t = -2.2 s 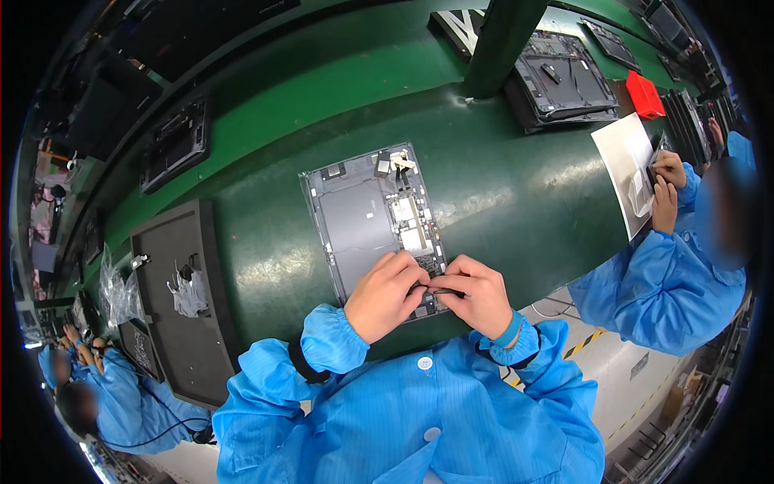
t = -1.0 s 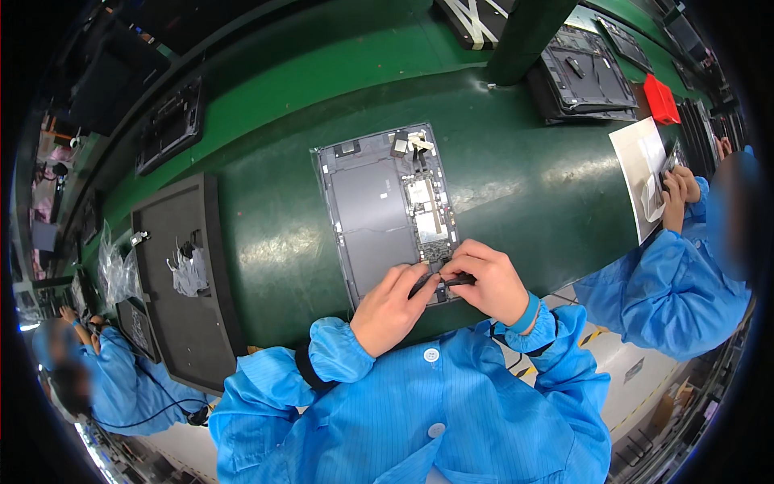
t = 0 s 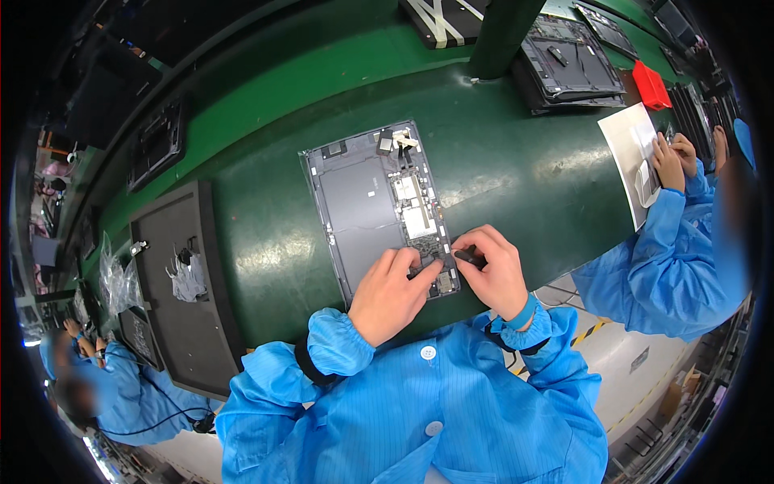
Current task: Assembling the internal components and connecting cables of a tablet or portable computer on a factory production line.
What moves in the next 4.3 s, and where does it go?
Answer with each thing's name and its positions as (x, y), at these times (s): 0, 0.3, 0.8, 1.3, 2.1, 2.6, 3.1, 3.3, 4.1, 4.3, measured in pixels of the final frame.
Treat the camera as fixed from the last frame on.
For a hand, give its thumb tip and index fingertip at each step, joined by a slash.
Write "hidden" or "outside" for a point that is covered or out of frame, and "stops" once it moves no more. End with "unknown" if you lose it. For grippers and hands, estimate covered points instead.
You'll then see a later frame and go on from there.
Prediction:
black tweezers: (469, 258) (470, 257) (472, 256) (468, 260) (464, 233) (462, 216) (460, 178) (431, 171) (480, 165) (461, 169)
small gray flex component: hidden hidden hidden hidden hidden hidden (181, 282) (191, 248) hidden hidden
left hand: (419, 287)/(438, 263) (424, 290)/(434, 267) (422, 293)/(431, 266) (423, 294)/(427, 267) (419, 295)/(420, 268) (190, 273)/(183, 265) (168, 280)/(166, 276) (180, 251)/(176, 240) (393, 152)/(396, 133) (394, 186)/(394, 175)
right hand: (461, 260)/(461, 245) (456, 258)/(459, 245) (464, 263)/(461, 247) (458, 273)/(449, 267) (454, 272)/(441, 266) (452, 218)/(449, 205) (447, 180)/(445, 169) (419, 172)/(425, 159) (471, 155)/(458, 166) (447, 173)/(445, 167)

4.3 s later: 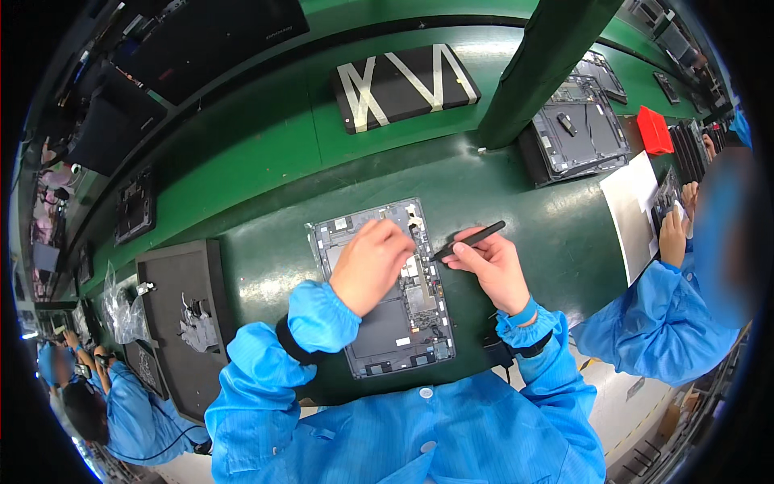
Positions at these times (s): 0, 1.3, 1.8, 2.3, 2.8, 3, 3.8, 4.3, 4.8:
black tweezers: (470, 241) (466, 238) (465, 239) (465, 238) (468, 238) (467, 239) (448, 245) (460, 266) (470, 285)
left hand: (408, 257)/(409, 247) (414, 262)/(413, 252) (415, 262)/(413, 255) (416, 263)/(421, 249) (415, 263)/(426, 247) (415, 263)/(427, 247) (417, 256)/(429, 242) (421, 258)/(432, 244) (333, 293)/(326, 276)
right hand: (458, 245)/(456, 237) (451, 240)/(452, 236) (450, 240)/(453, 235) (448, 240)/(451, 234) (449, 241)/(454, 235) (448, 241)/(452, 236) (456, 252)/(450, 243) (455, 256)/(443, 250) (457, 288)/(461, 277)

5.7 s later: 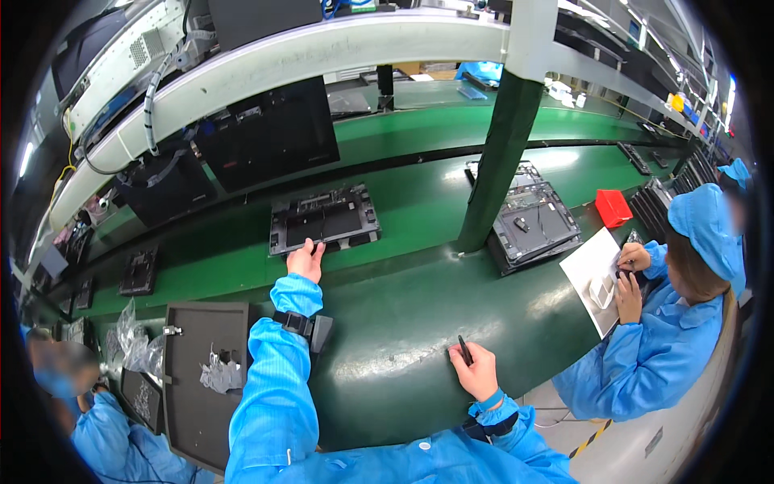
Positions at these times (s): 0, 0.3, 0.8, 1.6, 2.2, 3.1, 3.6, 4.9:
open gray tablet chassis: (323, 220) (324, 224) (317, 224) (297, 183) (294, 205) (286, 237) (283, 242) (241, 253)
open gray tablet chassis: (501, 177) (501, 177) (501, 177) (501, 177) (501, 177) (501, 177) (501, 177) (463, 190)
black tweezers: (466, 352) (467, 342) (417, 313) (411, 314) (415, 316) (411, 320) (410, 319) (482, 388)
left hand: (308, 238)/(308, 235) (323, 266)/(329, 265) (313, 259)/(314, 245) (258, 172)/(261, 162) (261, 186)/(264, 178) (275, 260)/(276, 256) (272, 274)/(273, 266) (430, 203)/(424, 206)
right hand: (455, 352)/(457, 351) (452, 340)/(450, 344) (404, 314)/(401, 319) (399, 316)/(397, 320) (401, 316)/(398, 322) (398, 322)/(399, 325) (397, 322)/(399, 325) (479, 383)/(478, 382)

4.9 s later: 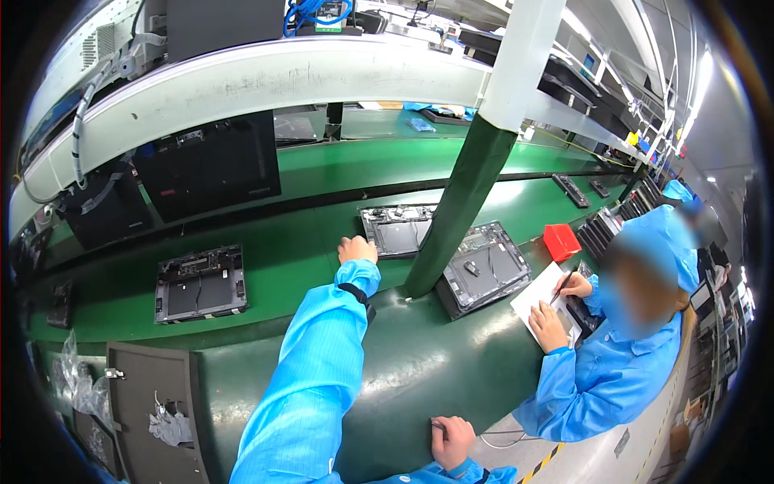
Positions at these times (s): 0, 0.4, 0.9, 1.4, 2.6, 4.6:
open gray tablet chassis: (403, 230) (393, 223) (307, 259) (321, 396) stops
black tweezers: (439, 427) (436, 429) (438, 425) (405, 413) (373, 433) (404, 417)
left hand: (368, 242)/(361, 245) (358, 230)/(351, 232) (240, 237)/(243, 230) (281, 326)/(280, 318) (338, 435)/(335, 432) (349, 452)/(362, 432)
right hand: (434, 423)/(434, 422) (435, 426)/(435, 422) (434, 421)/(434, 421) (398, 413)/(396, 407) (369, 431)/(367, 424) (395, 419)/(387, 411)

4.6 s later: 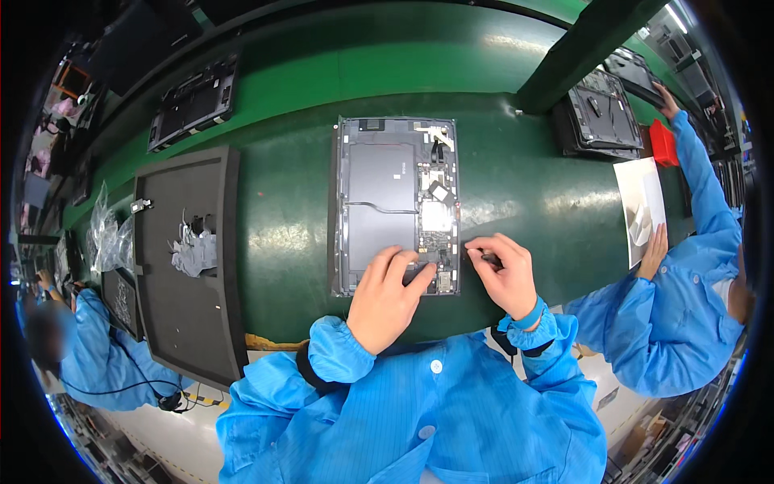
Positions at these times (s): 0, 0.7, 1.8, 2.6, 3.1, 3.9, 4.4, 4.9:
black tweezers: (487, 257) (488, 254) hidden (484, 222) (489, 221) (467, 162) (503, 175) (474, 161)
small gray flex component: hidden hidden hidden hidden hidden (390, 167) (434, 125) (424, 130)
left hand: (410, 289)/(434, 264) (422, 288)/(435, 262) (427, 299)/(421, 263) (338, 270)/(328, 239) (217, 254)/(209, 247) (375, 178)/(374, 156) (431, 145)/(440, 122) (416, 157)/(419, 150)
right hand: (475, 256)/(471, 243) (477, 254)/(477, 235) (460, 272)/(450, 262) (467, 226)/(471, 204) (469, 225)/(473, 208) (448, 171)/(459, 156) (505, 157)/(488, 165) (466, 156)/(461, 154)

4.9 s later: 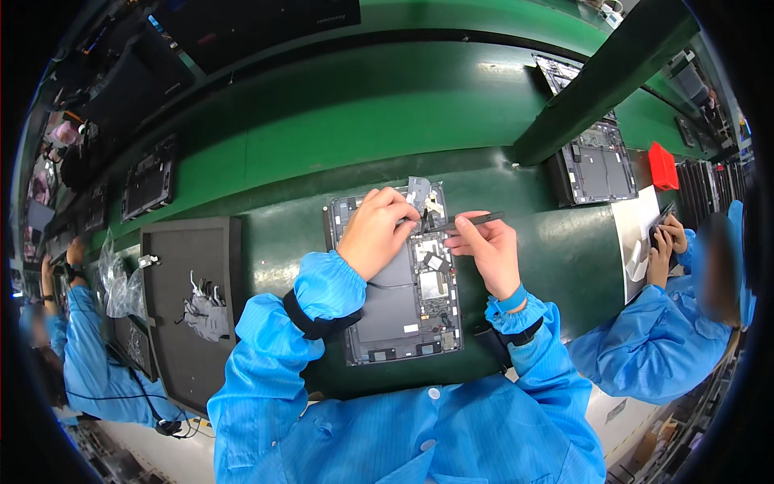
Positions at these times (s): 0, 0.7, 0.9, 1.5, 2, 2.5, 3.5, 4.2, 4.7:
black tweezers: (468, 223) (473, 229) (478, 231) (485, 230) stops
left hand: (411, 223)/(413, 216) (424, 244)/(424, 237) (426, 245)/(427, 238) (426, 247)/(427, 236) (428, 248)/(429, 236) (428, 248)/(429, 236) (427, 249)/(441, 233) stops
right hand: (460, 219)/(456, 215) (464, 224)/(462, 223) (468, 227)/(466, 225) stops

